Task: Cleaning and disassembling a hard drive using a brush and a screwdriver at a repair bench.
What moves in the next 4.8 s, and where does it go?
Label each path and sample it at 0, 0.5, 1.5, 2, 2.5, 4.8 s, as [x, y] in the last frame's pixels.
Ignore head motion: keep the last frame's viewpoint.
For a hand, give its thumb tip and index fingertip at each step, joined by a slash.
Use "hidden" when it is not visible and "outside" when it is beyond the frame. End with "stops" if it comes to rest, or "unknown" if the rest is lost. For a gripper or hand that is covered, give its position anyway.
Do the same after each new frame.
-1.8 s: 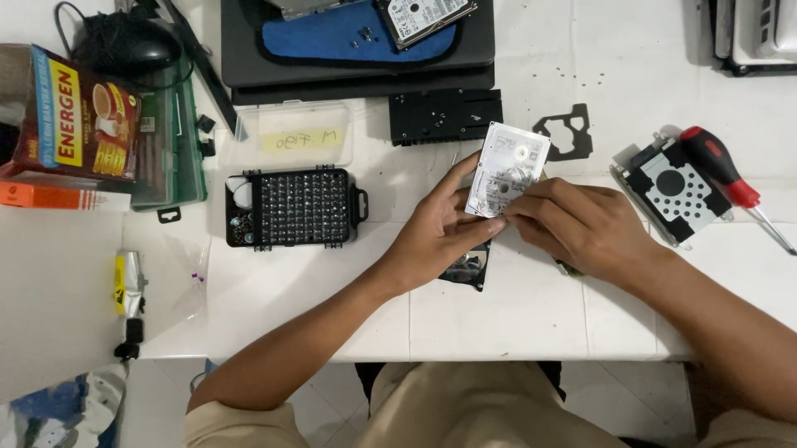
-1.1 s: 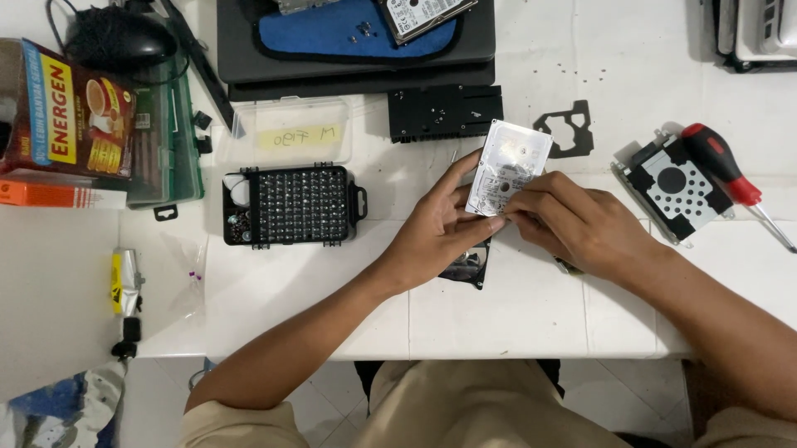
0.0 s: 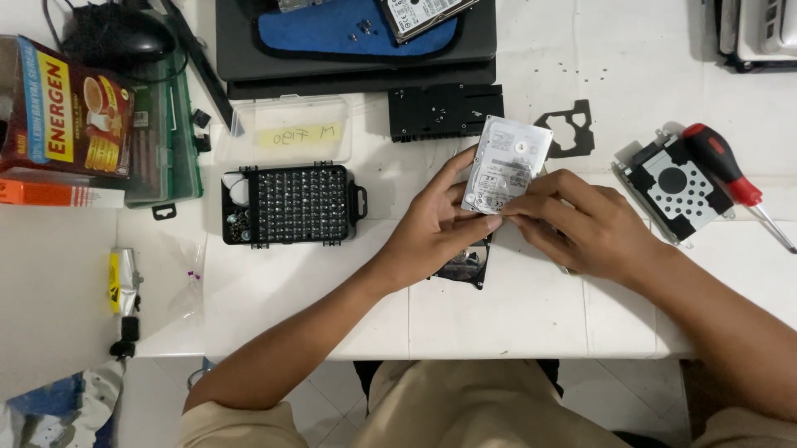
silver labeled hard drive cover: [507, 167] [509, 173] [476, 220] [481, 243] [474, 233] [480, 238]
left hand: [494, 224]/[483, 145] [496, 218]/[488, 150] [454, 168]/[468, 204] [485, 193]/[480, 224] [483, 187]/[475, 223] [475, 189]/[457, 224]
right hand: [519, 211]/[512, 206] [541, 189]/[575, 158] [607, 171]/[577, 187] outside unknown

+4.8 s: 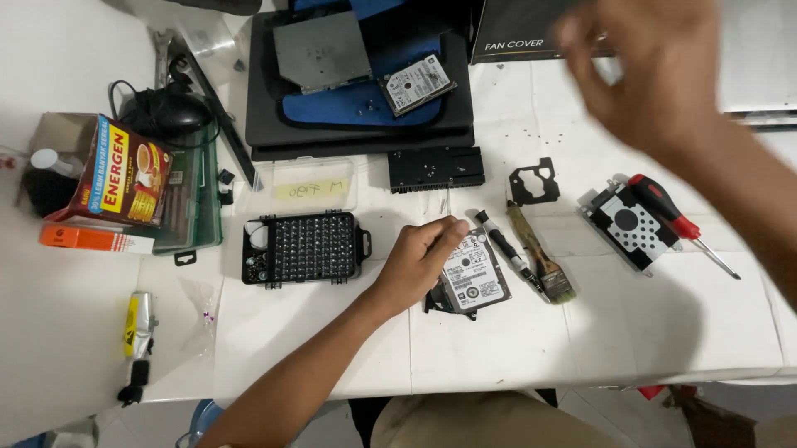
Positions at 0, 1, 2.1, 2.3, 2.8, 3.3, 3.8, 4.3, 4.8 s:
silver labeled hard drive cover: [471, 270] [513, 214] [488, 245] [486, 247] [485, 249] [483, 249] [479, 252] stops
black hard drive base with platter: [438, 295] [466, 293] [475, 236] [485, 246] [483, 246] [482, 244] [480, 246] [481, 251] [478, 255]
left hand: [464, 229]/[451, 259] [451, 330]/[452, 249] [473, 235]/[467, 207] [483, 262]/[477, 216] [481, 261]/[478, 216] [477, 255]/[476, 220] [471, 244]/[479, 223] [463, 248]/[479, 229] [471, 259]/[474, 236]

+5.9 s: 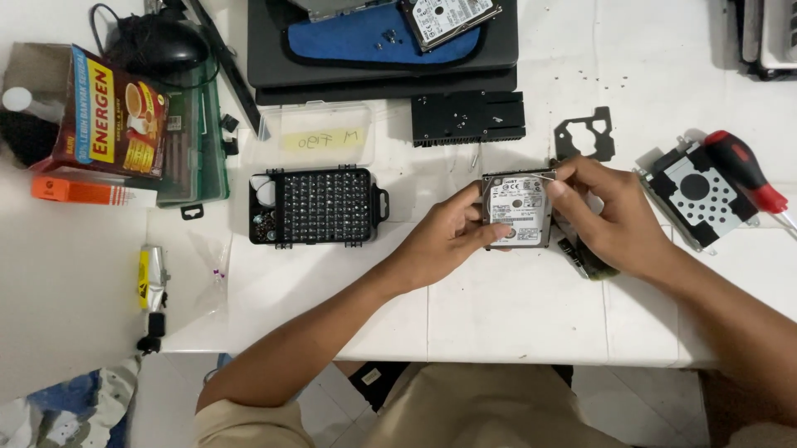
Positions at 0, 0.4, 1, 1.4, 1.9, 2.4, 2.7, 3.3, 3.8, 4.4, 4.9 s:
silver labeled hard drive cover: [517, 210] [517, 208] [514, 208] [513, 208] [513, 212] [515, 216] [513, 215] [511, 218] [513, 226] [515, 224] [517, 218]
black hard drive base with platter: [517, 209] [517, 208] [514, 208] [513, 208] [513, 212] [515, 216] [513, 215] [510, 218] [512, 226] [512, 222] [514, 216]
right hand: [553, 185]/[554, 201] [544, 192]/[549, 202] [540, 193]/[545, 205] [540, 193]/[546, 206] [539, 194]/[548, 210] [542, 191]/[555, 217] [541, 190]/[550, 215] [541, 194]/[533, 173] [545, 199]/[531, 186] [535, 204]/[529, 186] [540, 211]/[538, 193]

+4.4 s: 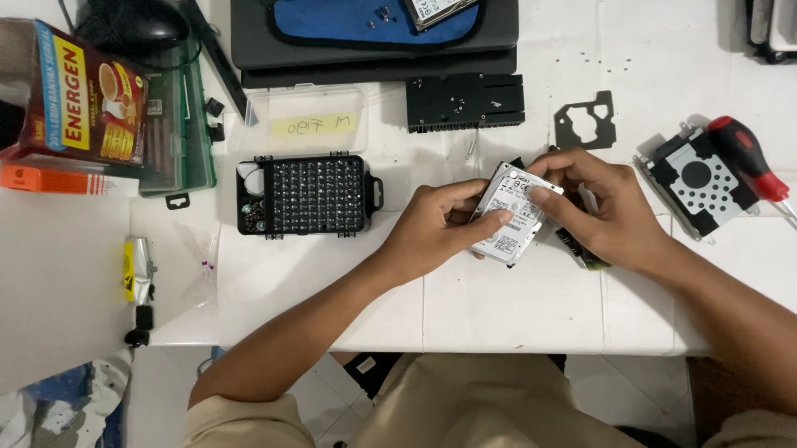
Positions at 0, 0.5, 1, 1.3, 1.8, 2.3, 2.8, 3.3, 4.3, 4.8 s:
silver labeled hard drive cover: [514, 214] [516, 208] hidden hidden hidden [527, 209] [572, 129] [512, 175] [502, 182] [505, 185]
black hard drive base with platter: [511, 212] [513, 206] [513, 199] [511, 202] [515, 230] [501, 211] [482, 174] [495, 177] [499, 184] [503, 188]
left hand: [506, 218]/[516, 195] [504, 219]/[512, 185] [461, 179]/[505, 185] [465, 183]/[498, 194] [508, 251]/[538, 197] [485, 187]/[542, 215] [479, 177]/[487, 177] [496, 198]/[505, 166] [487, 187]/[505, 173] [492, 195]/[509, 171]
right hand: [535, 193]/[529, 174] [540, 200]/[538, 181] [545, 219]/[570, 232] [542, 218]/[568, 234] [561, 207]/[559, 208] [571, 185]/[571, 172] [593, 148]/[596, 122] [541, 190]/[574, 175] [541, 182]/[546, 163] [548, 187]/[539, 179]

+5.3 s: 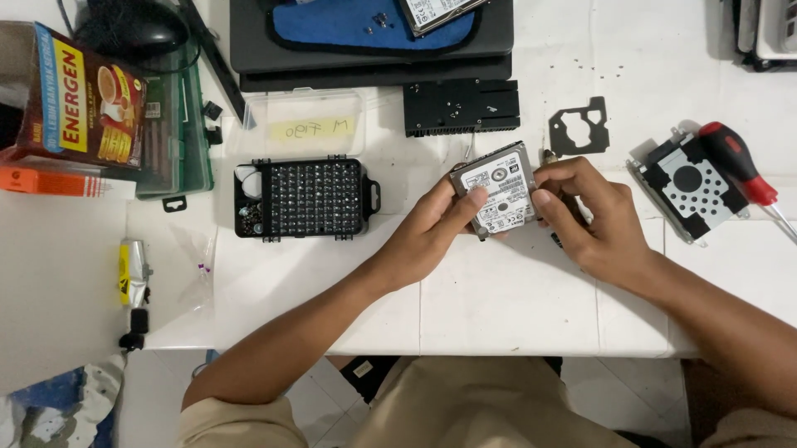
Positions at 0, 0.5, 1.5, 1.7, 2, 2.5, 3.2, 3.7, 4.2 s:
silver labeled hard drive cover: [499, 190] [496, 193] [473, 221] stops
black hard drive base with platter: [497, 192] [495, 195] [471, 222] stops
left hand: [483, 195]/[501, 175] [495, 208]/[491, 169] [478, 227]/[471, 189] [476, 226]/[469, 189] [474, 227]/[467, 191] [472, 226]/[468, 190] [477, 223]/[477, 181] [479, 225]/[484, 179] [475, 218]/[481, 174]
right hand: [538, 193]/[530, 183] [527, 196]/[530, 188] [500, 148]/[498, 142] [440, 96]/[432, 82] [421, 87]/[422, 88] [421, 85]/[426, 90] [501, 178]/[503, 170] [492, 200]/[492, 193] [496, 209]/[485, 195]

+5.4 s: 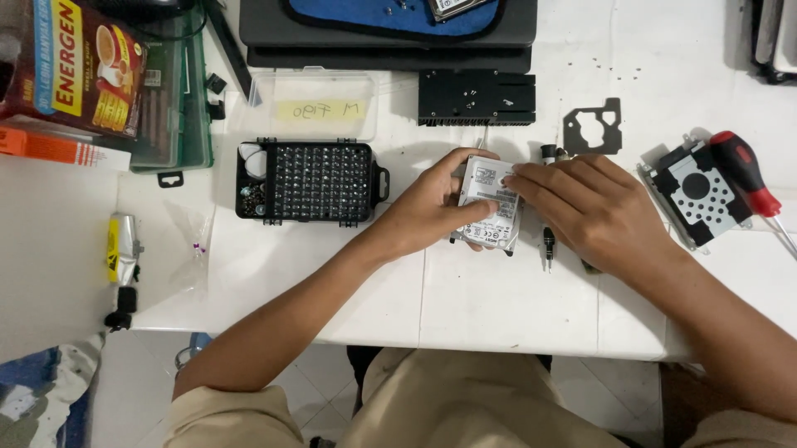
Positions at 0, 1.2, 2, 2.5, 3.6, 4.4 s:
silver labeled hard drive cover: [489, 203] [506, 218] stops
black hard drive base with platter: [488, 205] [505, 220] stops
black and gray precision screwdriver: [548, 224] [641, 149] [627, 160] [623, 160] [611, 179] [605, 191]
left hand: [497, 209]/[500, 164] [512, 213]/[512, 195] stops
right hand: [533, 194]/[513, 179] [589, 163]/[611, 135] [580, 169]/[690, 136] [573, 172]/[686, 132] [560, 195]/[681, 156] [553, 203]/[668, 179]

